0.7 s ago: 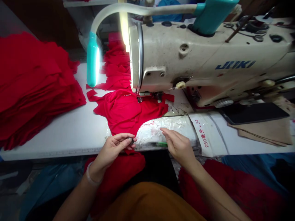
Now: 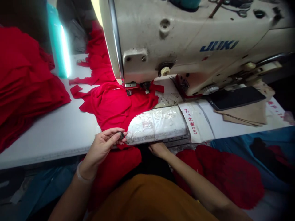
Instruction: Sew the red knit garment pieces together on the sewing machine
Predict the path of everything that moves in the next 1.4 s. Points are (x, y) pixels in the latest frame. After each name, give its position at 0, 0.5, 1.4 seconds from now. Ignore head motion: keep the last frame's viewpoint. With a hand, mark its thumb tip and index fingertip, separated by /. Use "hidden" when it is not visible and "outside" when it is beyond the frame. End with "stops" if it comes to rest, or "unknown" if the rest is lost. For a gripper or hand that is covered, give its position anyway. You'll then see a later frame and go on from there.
green-handled thread snips: (153, 153) (157, 153) (132, 122)
right hand: (150, 145)/(146, 143) (162, 151)/(156, 150) (136, 124)/(137, 122)

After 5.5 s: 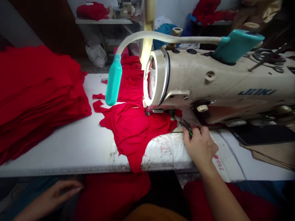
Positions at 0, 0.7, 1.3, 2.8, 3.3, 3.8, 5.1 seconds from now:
left hand: (71, 195)/(78, 193) (147, 109)/(150, 111) (135, 103)/(136, 108) (125, 94)/(121, 93) unknown

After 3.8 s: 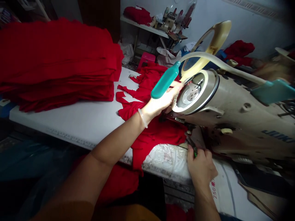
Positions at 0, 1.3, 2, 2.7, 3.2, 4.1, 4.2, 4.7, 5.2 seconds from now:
green-handled thread snips: (192, 145) (195, 146) (194, 146) (195, 146) (195, 146) (195, 146) (192, 147) (190, 151) (200, 171)
right hand: (191, 146)/(196, 146) (192, 147)/(196, 146) (192, 146)/(196, 145) (191, 146)/(196, 145) (191, 147)/(195, 144) (190, 147)/(194, 145) (190, 147)/(193, 144) (181, 149)/(179, 147) (181, 165)/(175, 169)

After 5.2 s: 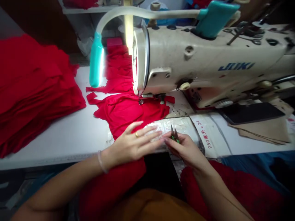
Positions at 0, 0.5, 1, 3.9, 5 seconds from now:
green-handled thread snips: (175, 136) (168, 136) (161, 136) (196, 110) (196, 110)
left hand: (150, 145)/(160, 142) (152, 121)/(150, 122) (153, 120)/(152, 121) (147, 112)/(144, 107) (146, 109)/(145, 113)
right hand: (162, 138)/(162, 142) (184, 119)/(178, 124) (157, 123)/(157, 129) (167, 109)/(163, 110) (150, 109)/(149, 111)

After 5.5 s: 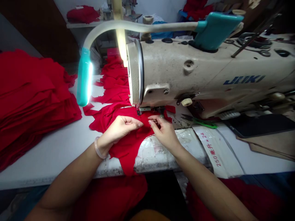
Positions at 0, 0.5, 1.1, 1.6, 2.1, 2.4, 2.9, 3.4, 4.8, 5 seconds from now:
left hand: (144, 124)/(143, 126) (141, 126)/(141, 127) (138, 114)/(140, 115) stops
right hand: (150, 122)/(148, 120) (143, 121)/(139, 123) (143, 126)/(140, 127) stops

